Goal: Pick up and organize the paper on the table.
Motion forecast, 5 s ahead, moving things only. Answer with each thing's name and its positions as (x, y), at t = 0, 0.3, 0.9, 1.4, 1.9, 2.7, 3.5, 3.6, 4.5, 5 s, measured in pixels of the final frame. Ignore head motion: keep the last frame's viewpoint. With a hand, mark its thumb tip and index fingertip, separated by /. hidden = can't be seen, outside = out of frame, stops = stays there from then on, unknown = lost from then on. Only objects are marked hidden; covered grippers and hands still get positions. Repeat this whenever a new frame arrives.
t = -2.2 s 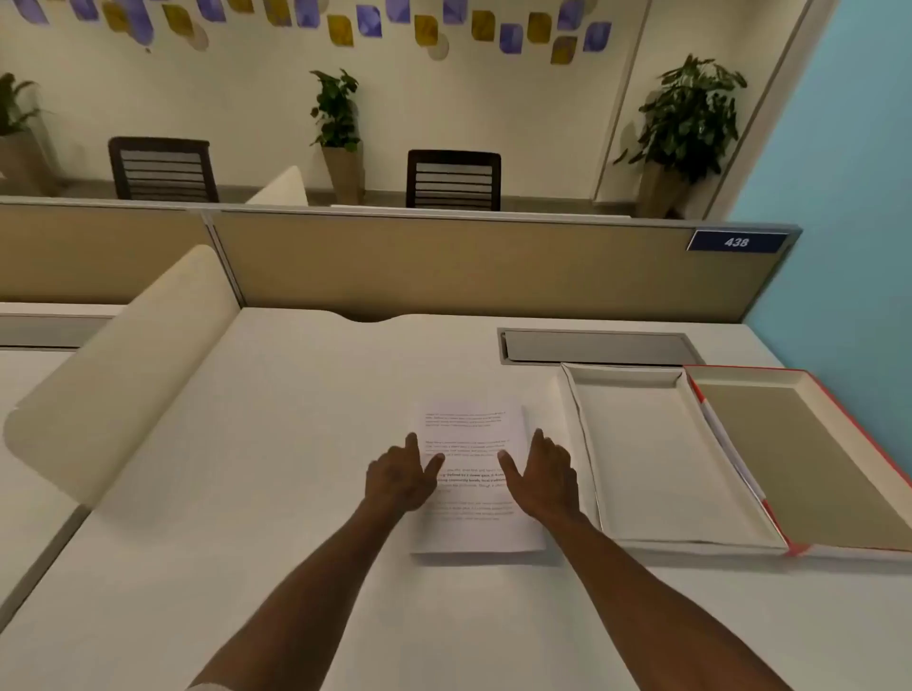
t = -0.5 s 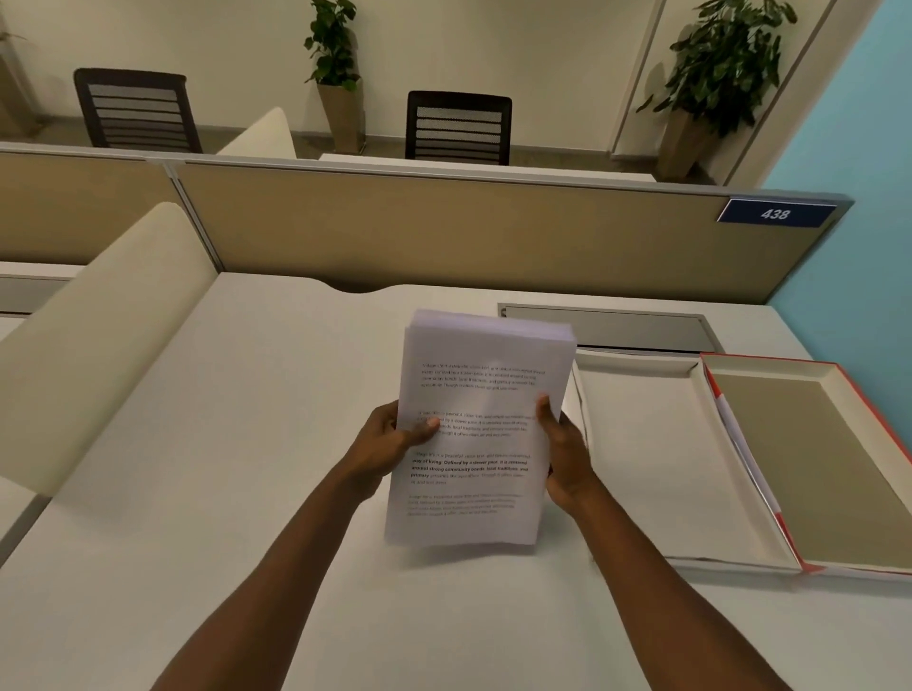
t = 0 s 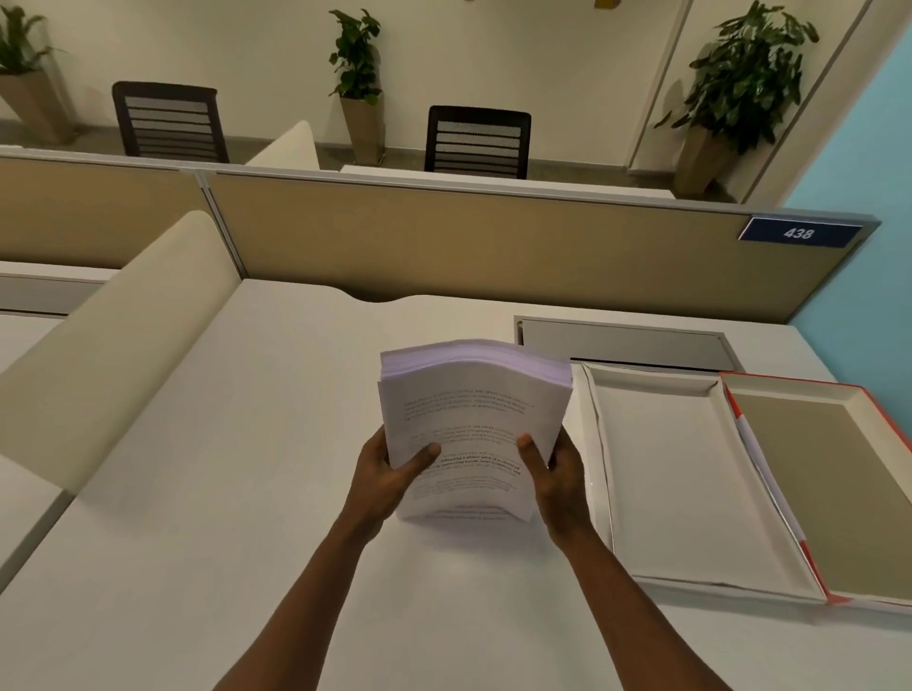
stack of printed paper: (473, 435) (477, 444) (482, 411) (488, 487) (491, 497) (481, 485) (490, 411) (492, 409) (484, 421) (486, 418)
left hand: (435, 446)/(429, 423) (440, 450)/(429, 429) (448, 395)/(437, 387) (470, 440)/(428, 458) (481, 456)/(442, 461) (446, 450)/(441, 447) (450, 428)/(423, 383) (457, 425)/(400, 366) (444, 424)/(433, 395) (438, 430)/(427, 399)
right hand: (523, 435)/(524, 416) (508, 447)/(524, 424) (509, 402)/(526, 393) (499, 453)/(519, 455) (504, 464)/(525, 463) (506, 447)/(521, 438) (513, 420)/(567, 384) (512, 418)/(556, 383) (524, 431)/(540, 411) (532, 438)/(542, 421)

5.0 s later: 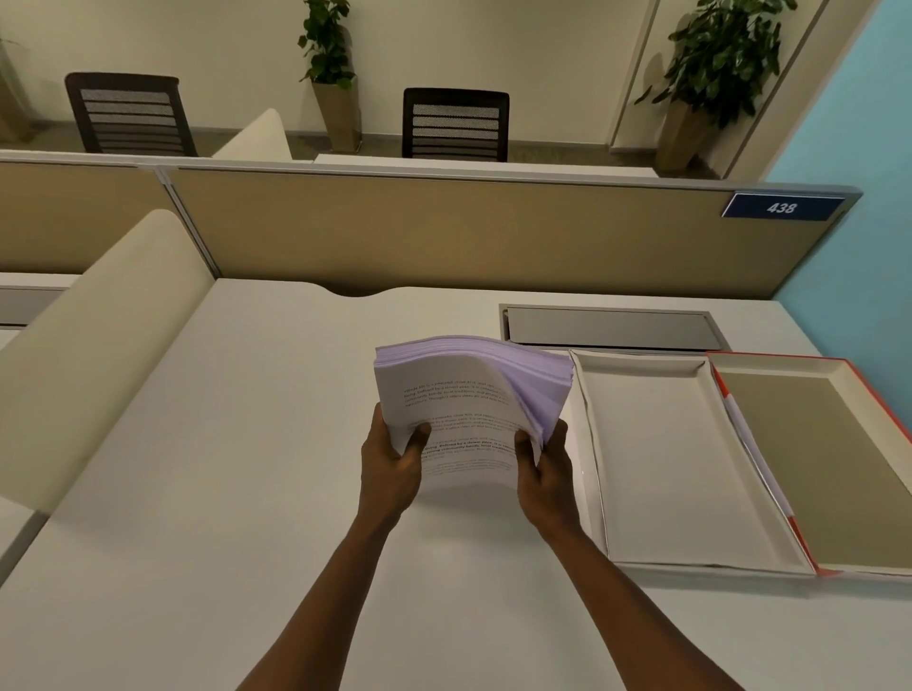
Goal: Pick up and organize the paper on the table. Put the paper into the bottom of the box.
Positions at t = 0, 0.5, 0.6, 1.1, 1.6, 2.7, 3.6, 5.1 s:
stack of printed paper: (470, 415) (470, 420) (469, 419) (466, 422) (469, 429) (733, 412) (796, 459) (793, 458)
left hand: (422, 429)/(410, 398) (426, 434)/(408, 406) (428, 434)/(409, 407) (427, 435)/(408, 412) (421, 431)/(413, 407) (614, 375)/(601, 370) (678, 464)/(620, 412) (679, 469)/(631, 423)
right hand: (518, 433)/(528, 414) (506, 437)/(522, 415) (499, 436)/(520, 412) (517, 430)/(527, 410) (524, 441)/(519, 421) (721, 385)/(701, 396) (704, 451)/(728, 435) (690, 480)/(714, 448)

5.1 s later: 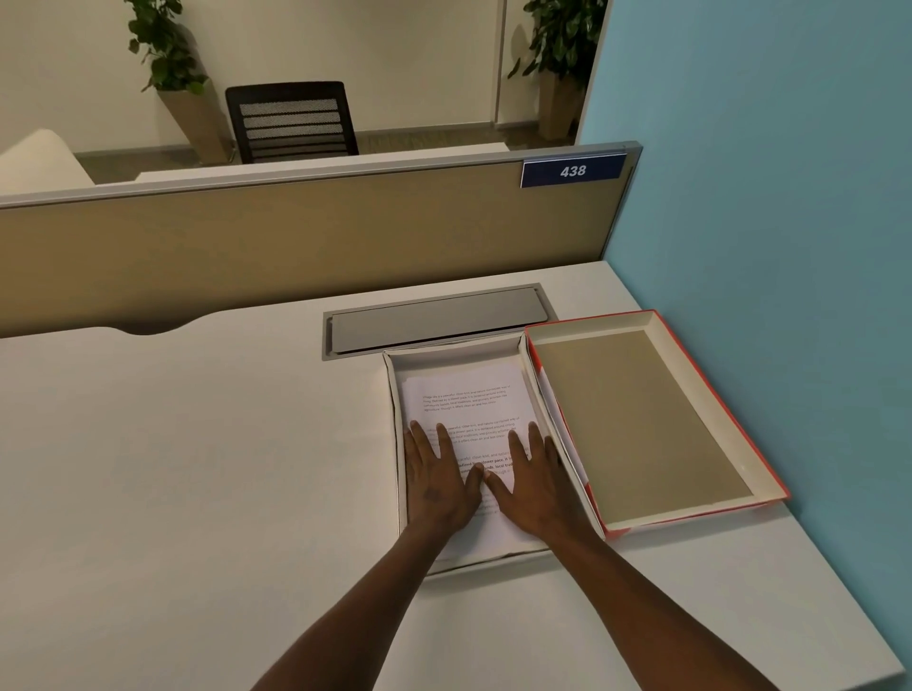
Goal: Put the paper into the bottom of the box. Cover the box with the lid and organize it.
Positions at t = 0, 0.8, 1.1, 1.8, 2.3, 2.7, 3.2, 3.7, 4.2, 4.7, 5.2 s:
stack of printed paper: (472, 456) (510, 462) (510, 462) (510, 462) (510, 462) (510, 462) hidden hidden hidden hidden hidden
orange-edged box lid: (644, 419) (644, 419) (646, 418) (611, 373) (533, 386) (501, 403) (487, 429) (483, 437) (480, 441) stops
left hand: (479, 460)/(433, 420) (572, 458)/(546, 410) (597, 454)/(572, 404) (668, 272)/(591, 254) (538, 322)/(494, 272) (447, 375)/(425, 331) (420, 423)/(399, 385) (415, 416)/(387, 396) (406, 412)/(380, 399) (407, 409)/(382, 398) (413, 421)/(383, 405)
right hand: (488, 470)/(518, 429) (717, 497)/(739, 529) (719, 490)/(739, 496) (649, 472)/(702, 440) (553, 506)/(597, 456) (603, 444)/(616, 441) (577, 465)/(576, 456) (571, 478)/(573, 465) (567, 467)/(574, 451) (543, 462)/(566, 427) (540, 464)/(565, 423)

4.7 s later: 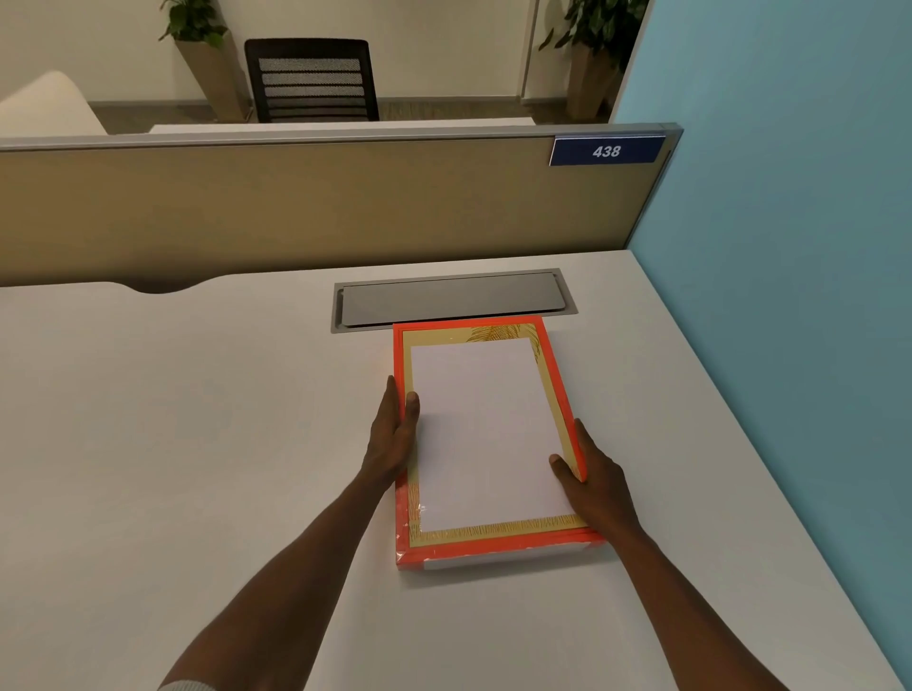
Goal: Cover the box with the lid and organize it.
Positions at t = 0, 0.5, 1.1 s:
left hand: (417, 390)/(391, 376) (422, 403)/(392, 383) (428, 428)/(394, 403)
right hand: (553, 455)/(579, 420) (549, 456)/(578, 416) (548, 483)/(577, 441)

